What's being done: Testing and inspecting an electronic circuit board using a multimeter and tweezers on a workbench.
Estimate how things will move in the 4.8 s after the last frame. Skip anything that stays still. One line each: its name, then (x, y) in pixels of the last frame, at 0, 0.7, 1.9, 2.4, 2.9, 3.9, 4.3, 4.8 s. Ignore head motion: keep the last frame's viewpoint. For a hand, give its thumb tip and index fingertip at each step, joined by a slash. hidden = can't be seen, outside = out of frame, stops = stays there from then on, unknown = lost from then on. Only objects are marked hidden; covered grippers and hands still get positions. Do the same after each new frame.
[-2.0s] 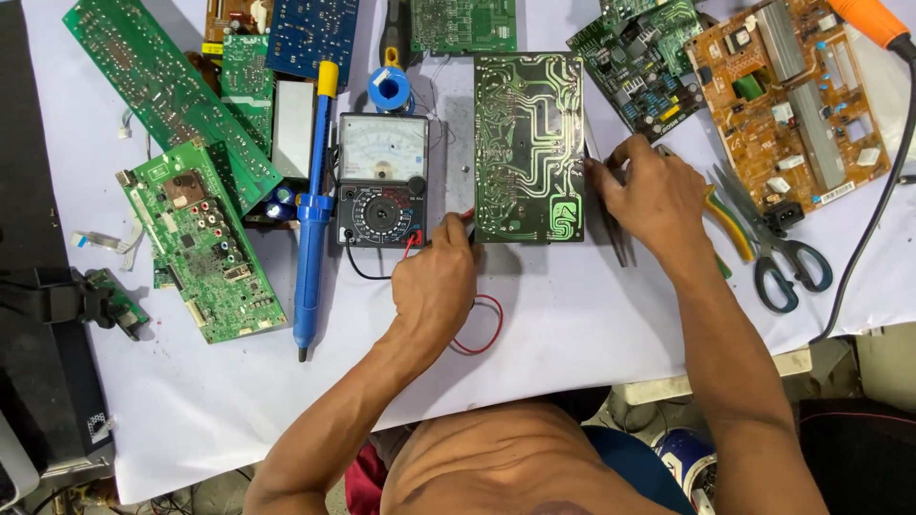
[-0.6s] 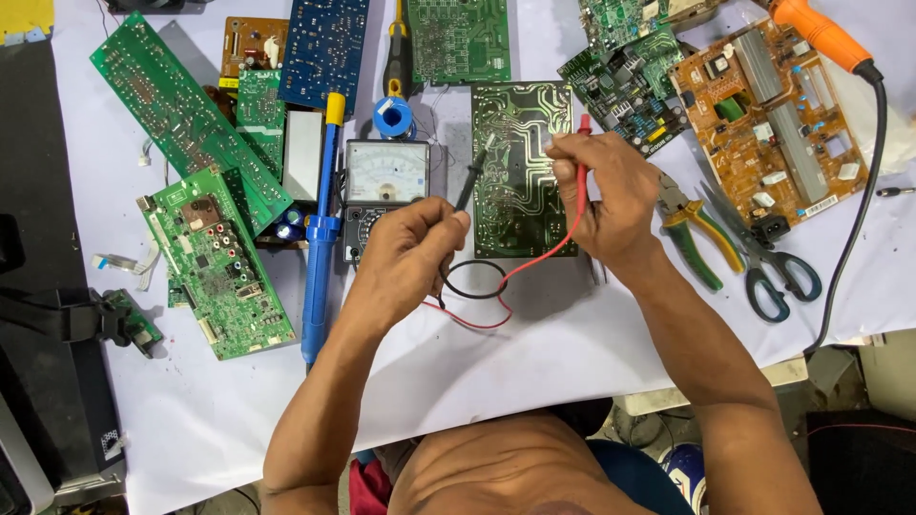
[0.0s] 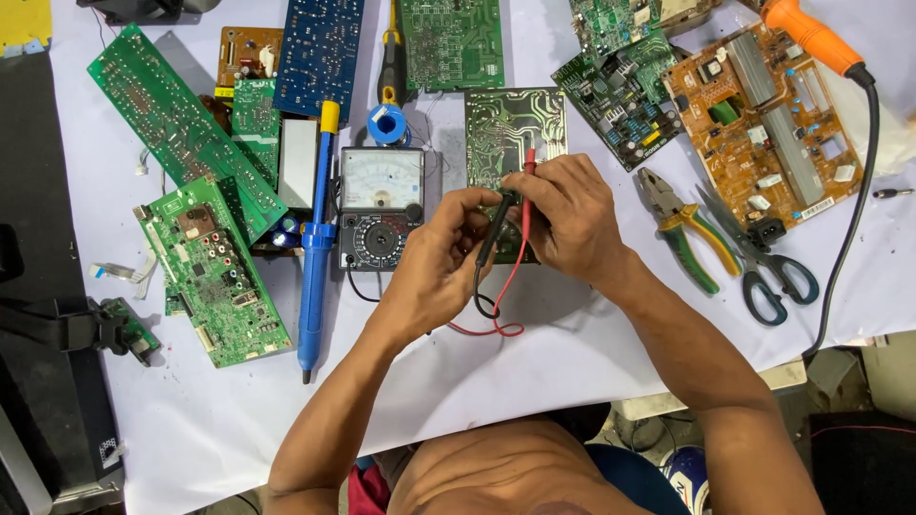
black multimeter probe: (495, 229) (451, 214) (455, 195) (457, 194) (460, 188) (461, 180) (460, 183) (463, 190)
red multimeter probe: (527, 190) (547, 184) (536, 146) (544, 147) (545, 145) (540, 150) stops
left hand: (487, 241)/(495, 198) (468, 203)/(464, 172) (475, 177)/(473, 154) (478, 177)/(478, 158) (481, 171)/(481, 151) (481, 162)/(482, 144) (480, 165)/(482, 149) (481, 169)/(477, 153)
right hand: (504, 207)/(505, 180) (527, 184)/(513, 165) (507, 140)/(506, 129) (513, 145)/(512, 134) (520, 138)/(520, 128) (514, 143)/(510, 131) stops

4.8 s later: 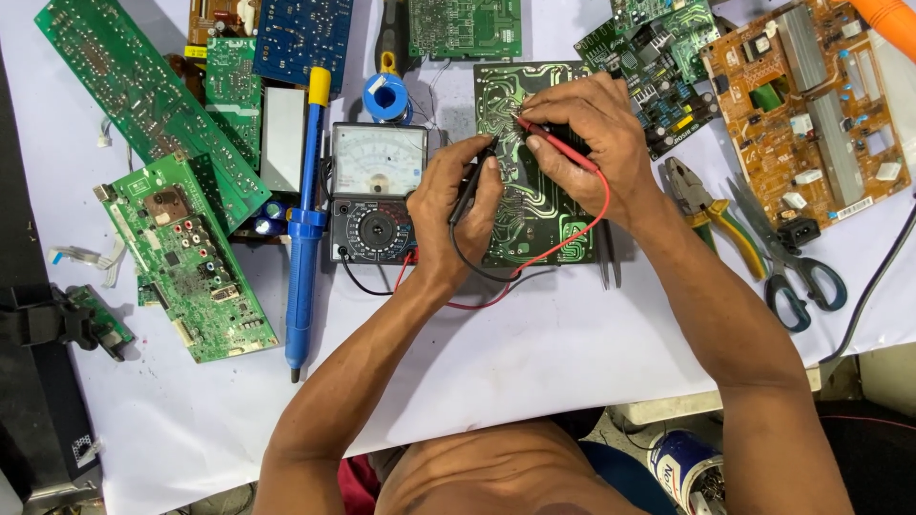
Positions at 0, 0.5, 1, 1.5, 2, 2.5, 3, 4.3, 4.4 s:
black multimeter probe: (469, 186) (465, 190) (466, 189) (467, 189) (463, 193) (465, 192) (463, 200) (463, 220) (458, 221)
red multimeter probe: (558, 145) (554, 146) (554, 143) (552, 146) (553, 152) (553, 152) (559, 154) (556, 172) (554, 173)
left hand: (491, 163)/(488, 144) (485, 164)/(484, 146) (485, 165)/(484, 143) (485, 164)/(483, 142) (482, 165)/(479, 144) (485, 167)/(484, 148) (485, 172)/(484, 151) (481, 190)/(479, 174) (477, 191)/(477, 176)
right hand: (526, 135)/(525, 117) (518, 142)/(515, 121) (518, 140)/(516, 120) (521, 142)/(517, 118) (521, 146)/(515, 124) (522, 145)/(517, 126) (525, 148)/(520, 131) (524, 166)/(517, 152) (522, 165)/(516, 152)

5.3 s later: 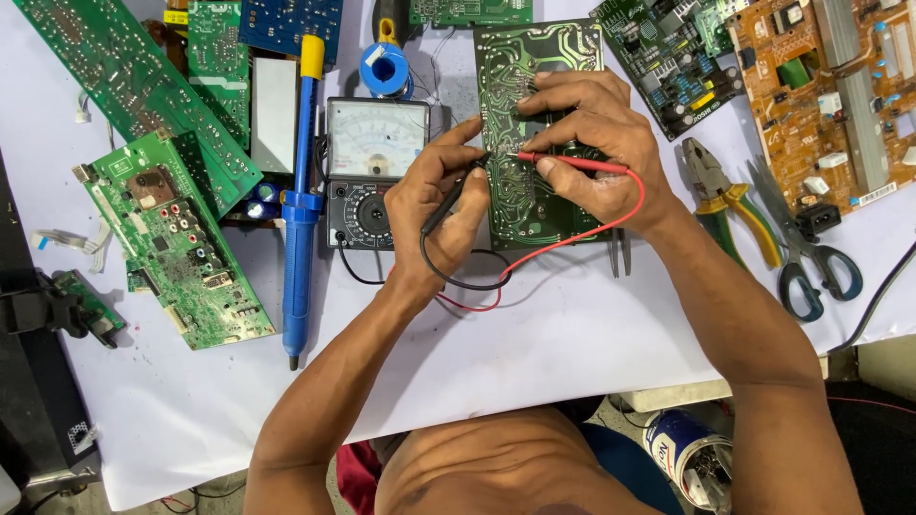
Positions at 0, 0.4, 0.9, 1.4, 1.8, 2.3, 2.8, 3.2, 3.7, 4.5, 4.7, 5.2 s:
black multimeter probe: (448, 202) (448, 204) (439, 202) (437, 202) (433, 201) (434, 201) (427, 197) (425, 199) (428, 188) (442, 195) stops
left hand: (478, 176)/(481, 163) (480, 184)/(485, 173) (475, 187)/(487, 176) (476, 188)/(487, 178) (475, 194)/(487, 181) (476, 193)/(491, 182) (472, 195)/(487, 185) (470, 194)/(485, 185) (474, 175)/(483, 161) (483, 176)/(491, 158) stops
right hand: (538, 157)/(526, 146) (537, 158)/(527, 147) (538, 164)/(533, 156) (543, 164)/(538, 160) (546, 164)/(538, 163) (544, 171)/(537, 169) (537, 181)/(530, 173) (535, 187)/(525, 176) (535, 158)/(529, 151) (542, 148)/(538, 144) (547, 146)/(540, 142) (551, 149)/(545, 145)

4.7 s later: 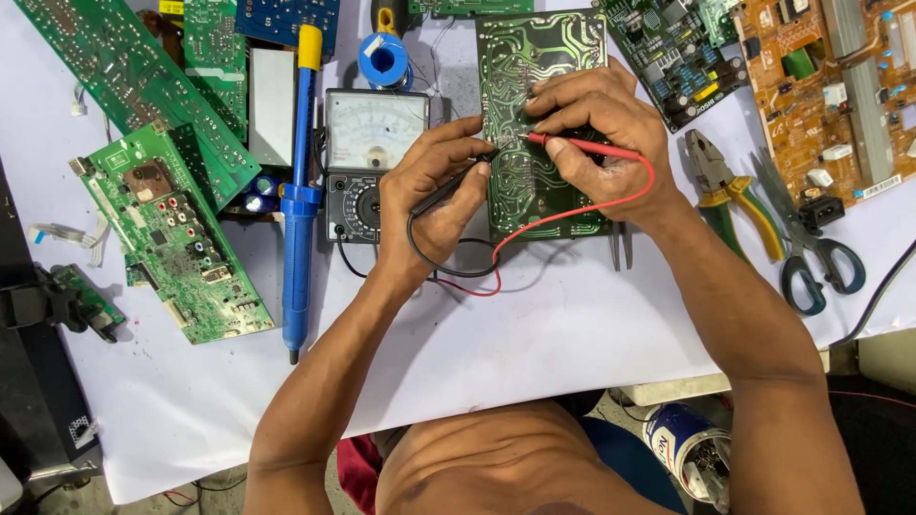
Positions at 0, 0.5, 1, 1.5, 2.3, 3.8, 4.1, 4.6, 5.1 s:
black multimeter probe: (444, 187) (446, 189) (449, 191) (447, 189) (443, 194) (472, 216) (449, 216) stops
red multimeter probe: (584, 146) (589, 147) (587, 149) (591, 146) (593, 157) (588, 195) (591, 202) (608, 173) (609, 201)
left hand: (484, 170)/(492, 150) (486, 170)/(492, 151) (487, 170)/(493, 152) (485, 168)/(491, 150) (487, 180)/(499, 172) (504, 188)/(508, 172) (488, 195)/(497, 183) (500, 202)/(511, 189) (501, 205)/(512, 196)
right hand: (549, 137)/(542, 133) (554, 140)/(548, 136) (551, 142)/(545, 137) (556, 138)/(550, 137) (554, 149)/(550, 155) (555, 176)/(549, 170) (556, 189)/(549, 184) (572, 163)/(569, 151) (568, 189)/(561, 191)

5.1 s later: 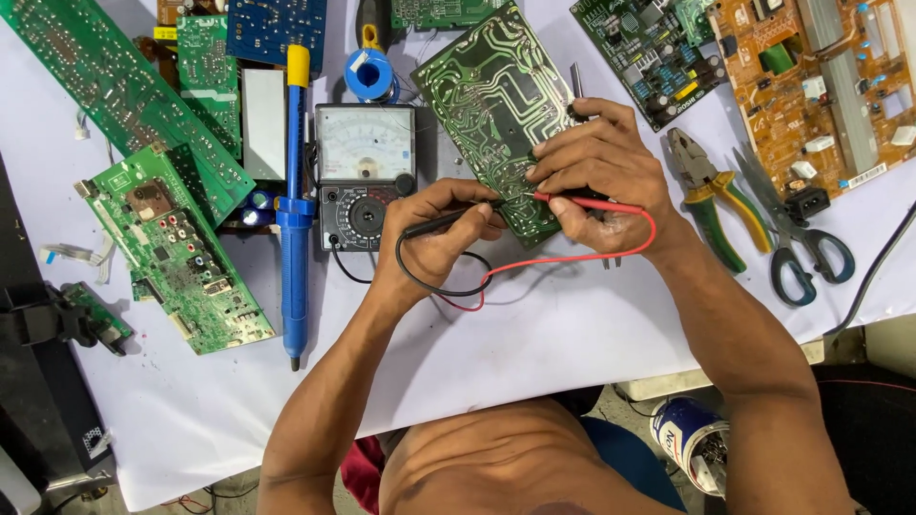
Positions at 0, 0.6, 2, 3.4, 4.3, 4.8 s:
black multimeter probe: (439, 220) (431, 217) (418, 209) (433, 217) (448, 217) (446, 210)
red multimeter probe: (587, 203) (574, 224) (560, 209) (547, 198) (565, 181) (547, 176)
left hand: (485, 210)/(496, 200) (477, 210)/(488, 202) (463, 201)/(475, 189) (468, 192)/(474, 177) (478, 186)/(478, 165) (476, 176)/(476, 158)
right hand: (547, 193)/(541, 195) (535, 209)/(529, 208) (523, 196)/(520, 187) (511, 178)/(509, 170) (518, 165)/(518, 159) (511, 156)/(504, 148)

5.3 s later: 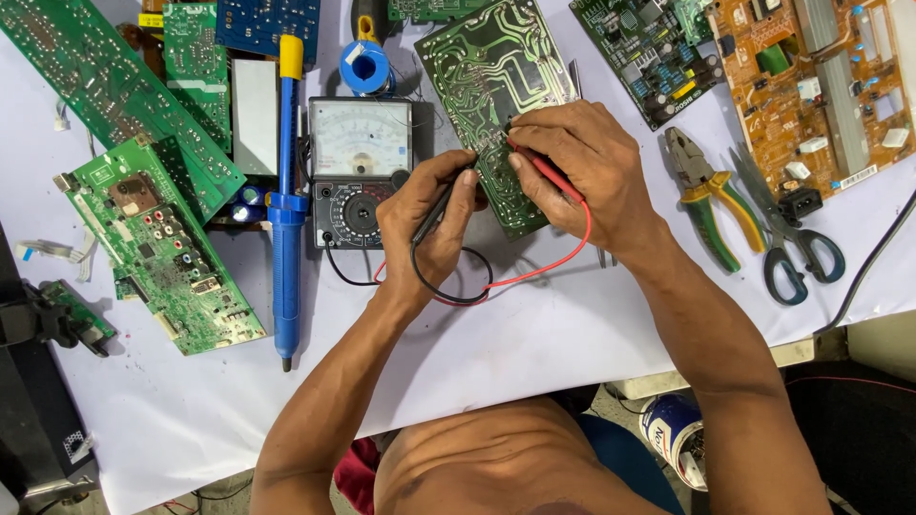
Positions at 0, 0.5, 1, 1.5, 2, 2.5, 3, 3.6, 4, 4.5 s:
black multimeter probe: (437, 209) (441, 203) (428, 214) (432, 206) (434, 203) (436, 198) (431, 200) (434, 190) (432, 194) (420, 181)
red multimeter probe: (548, 173) (542, 177) (540, 187) (539, 177) (542, 177) (549, 167) (541, 160) (538, 152) (539, 150) (528, 129)
left hand: (473, 174)/(476, 157) (473, 169)/(477, 149) (464, 177)/(469, 161) (465, 173)/(469, 154) (469, 169)/(473, 149) (475, 165)/(477, 149) (466, 165)/(468, 145) (467, 161)/(469, 142) (465, 161)/(466, 146) (452, 147)/(454, 132)
right hand: (511, 152)/(506, 143) (503, 156)/(500, 148) (506, 166)/(501, 158) (509, 154)/(501, 147) (509, 156)/(504, 147) (514, 150)/(508, 139) (509, 146)/(504, 127) (508, 132)/(505, 120) (505, 144)/(498, 121) (494, 123)/(486, 111)

